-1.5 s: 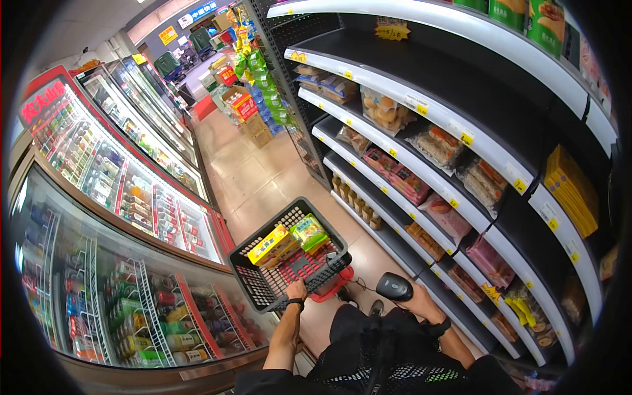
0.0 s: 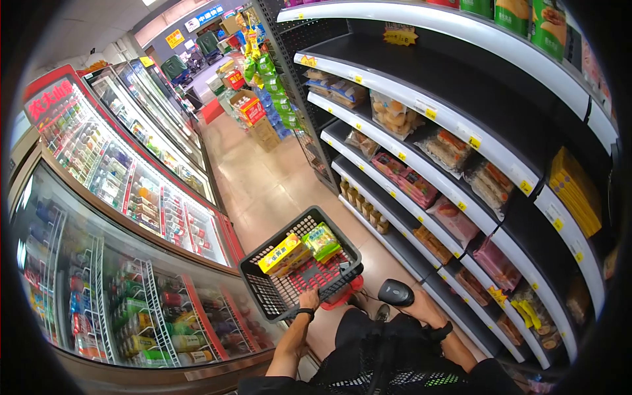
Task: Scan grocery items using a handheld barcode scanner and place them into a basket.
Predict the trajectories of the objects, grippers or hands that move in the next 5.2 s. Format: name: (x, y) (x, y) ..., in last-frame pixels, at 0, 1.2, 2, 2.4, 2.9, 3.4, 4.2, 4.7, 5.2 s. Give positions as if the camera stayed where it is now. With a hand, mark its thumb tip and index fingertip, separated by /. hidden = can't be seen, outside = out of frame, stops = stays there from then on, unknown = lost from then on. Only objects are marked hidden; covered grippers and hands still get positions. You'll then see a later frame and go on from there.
black handheld barcode scanner: (395, 292) (397, 293) (398, 292) (398, 292) (398, 291) (441, 286) (462, 317) (446, 308) (368, 291)
flat yellow biscuit box: (579, 186) (579, 186) (579, 186) (579, 186) (579, 186) (579, 186) (582, 185) (457, 292) (312, 292)
left hand: (315, 293)/(317, 290) (319, 293)/(318, 295) (320, 295)/(319, 295) (320, 297)/(320, 295) (321, 297)/(319, 296) (419, 250)/(417, 240) (571, 198)/(585, 160) (424, 302)/(450, 277) (285, 310)/(316, 306)
right hand: (396, 307)/(398, 291) (398, 307)/(398, 292) (399, 306)/(401, 292) (396, 304)/(400, 293) (397, 304)/(401, 291) (433, 297)/(442, 285) (450, 324)/(457, 319) (436, 305)/(446, 293) (368, 304)/(365, 281)

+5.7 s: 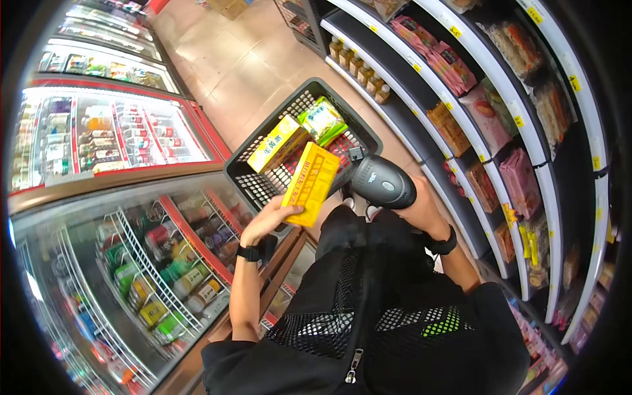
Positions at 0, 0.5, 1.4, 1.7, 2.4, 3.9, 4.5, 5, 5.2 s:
black handheld barcode scanner: (383, 184) (394, 195) (394, 193) (392, 192) (483, 218) (512, 279) (461, 239) (406, 224) (409, 234)
flat yellow biscuit box: (310, 184) (305, 158) (305, 151) stops
flat yellow biscuit box: (613, 196) (613, 196) (613, 196) (613, 196) (613, 196) (512, 214) (377, 177) (309, 159) (309, 162)
left hand: (299, 208)/(307, 202) (299, 170)/(298, 164) (293, 155)/(295, 156) (296, 155)/(298, 159) (413, 150)/(419, 141) (538, 213)/(534, 210) (379, 164)/(383, 161) (303, 162)/(299, 157) (306, 160)/(303, 155)
right hand: (386, 203)/(383, 177) (388, 209)/(395, 194) (385, 203)/(395, 194) (383, 203)/(395, 193) (468, 226)/(477, 219) (505, 288)/(515, 274) (453, 255)/(463, 233) (396, 240)/(408, 217) (399, 245)/(409, 227)

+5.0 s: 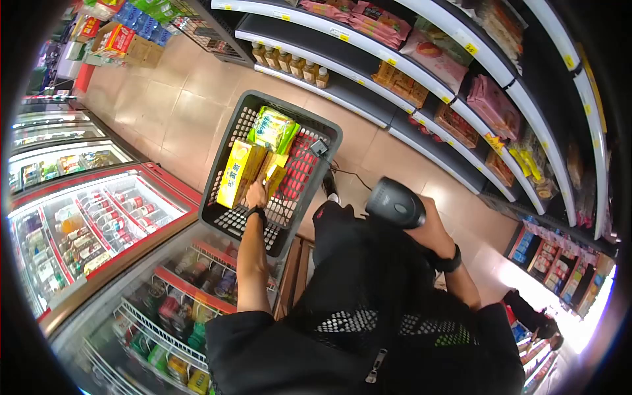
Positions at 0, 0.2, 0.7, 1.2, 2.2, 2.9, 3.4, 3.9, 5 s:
black handheld barcode scanner: (396, 203) (403, 210) (400, 218) (400, 213) (397, 215) (393, 211) (391, 208) (395, 206) (504, 218)
flat yellow biscuit box: (275, 173) (276, 175) (277, 174) (275, 171) (273, 171) (274, 171) (273, 170) (272, 169) (443, 236)
left hand: (270, 179)/(265, 175) (273, 175)/(268, 172) (272, 167)/(265, 160) (287, 185)/(285, 179) (285, 190)/(282, 178) (278, 186)/(260, 173) stops
right hand: (393, 224)/(395, 196) (398, 227)/(401, 204) (399, 230)/(402, 214) (398, 222)/(400, 206) (395, 224)/(398, 209) (392, 224)/(394, 207) (391, 220)/(392, 203) (395, 218)/(397, 197) (501, 230)/(506, 213)

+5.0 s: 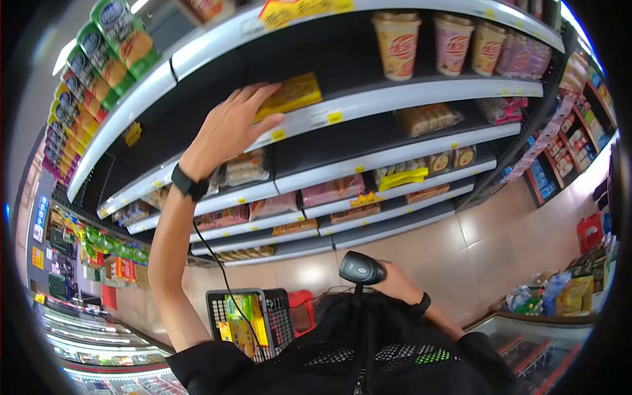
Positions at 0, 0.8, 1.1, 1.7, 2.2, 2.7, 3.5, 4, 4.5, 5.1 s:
black handheld barcode scanner: (361, 269) (385, 247) (379, 252) (332, 258) (246, 308) (258, 323) (276, 331) (277, 326) (281, 323) (337, 258)
flat yellow biscuit box: (286, 97) (280, 88) (270, 77) (252, 283) (209, 331) (249, 338) (254, 330) (255, 330) (251, 327) hidden
left hand: (280, 117)/(274, 84) (289, 106)/(274, 77) (272, 103)/(261, 64) (225, 264)/(265, 264) (204, 325)/(221, 320) (257, 339)/(254, 335) (255, 330)/(248, 327) (272, 333)/(272, 331) (270, 332)/(271, 333) (233, 283)/(233, 285)
right hand: (366, 280)/(363, 263) (389, 264)/(388, 246) (382, 269)/(380, 251) (338, 275)/(335, 255) (255, 320)/(244, 305) (262, 334)/(259, 322) (277, 338)/(276, 325) (278, 333)/(277, 323) (281, 334)/(281, 320) (331, 278)/(334, 264)

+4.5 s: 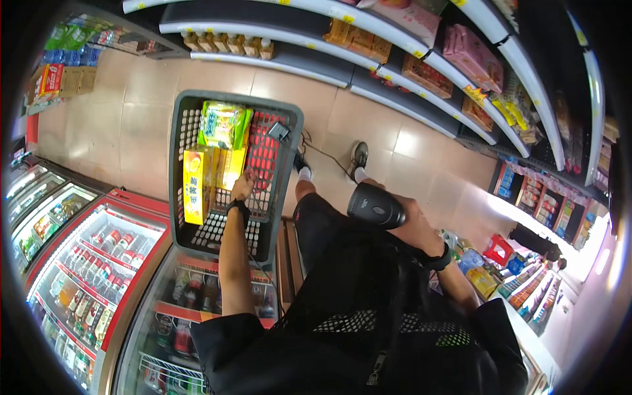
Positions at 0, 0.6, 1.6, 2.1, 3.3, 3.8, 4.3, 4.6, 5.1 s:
black handheld barcode scanner: (376, 206) (497, 165) (546, 203) (547, 215) (485, 199) (405, 191) (389, 180) (392, 179) (365, 192)
yellow milk tea cup: hidden hidden hidden (588, 182) (465, 169) (213, 196) (220, 174) stops
left hand: (255, 179)/(250, 178) (382, 122)/(366, 123) unknown
right hand: (376, 226)/(376, 200) (486, 184)/(488, 167) (540, 216)/(545, 201) (540, 228)/(550, 206) (486, 217)/(485, 191) (408, 214)/(401, 191) (392, 197)/(387, 179) (396, 199)/(391, 177) (377, 210)/(361, 182)

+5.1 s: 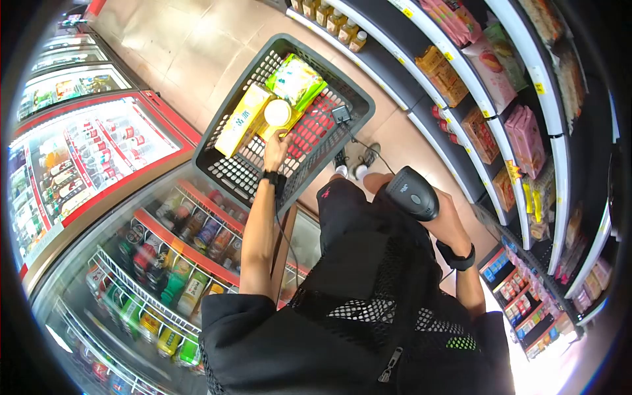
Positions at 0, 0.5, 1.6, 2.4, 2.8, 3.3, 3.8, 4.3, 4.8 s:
black handheld barcode scanner: (412, 194) (489, 236) (520, 297) (518, 295) (510, 292) (496, 279) (445, 234) (412, 196) (415, 183)
pink milk tea cup: hidden hidden (602, 272) (588, 307) (534, 257) (494, 247) (321, 154) (259, 147) (263, 136)
left hand: (291, 134)/(286, 133) (438, 145)/(430, 148) unknown
right hand: (414, 213)/(413, 184) (475, 248)/(483, 234) (511, 303)/(520, 295) (510, 303)/(519, 291) (504, 301)/(514, 287) (490, 288)/(499, 274) (440, 252)/(444, 234) (411, 217)/(411, 195) (412, 198)/(416, 186)

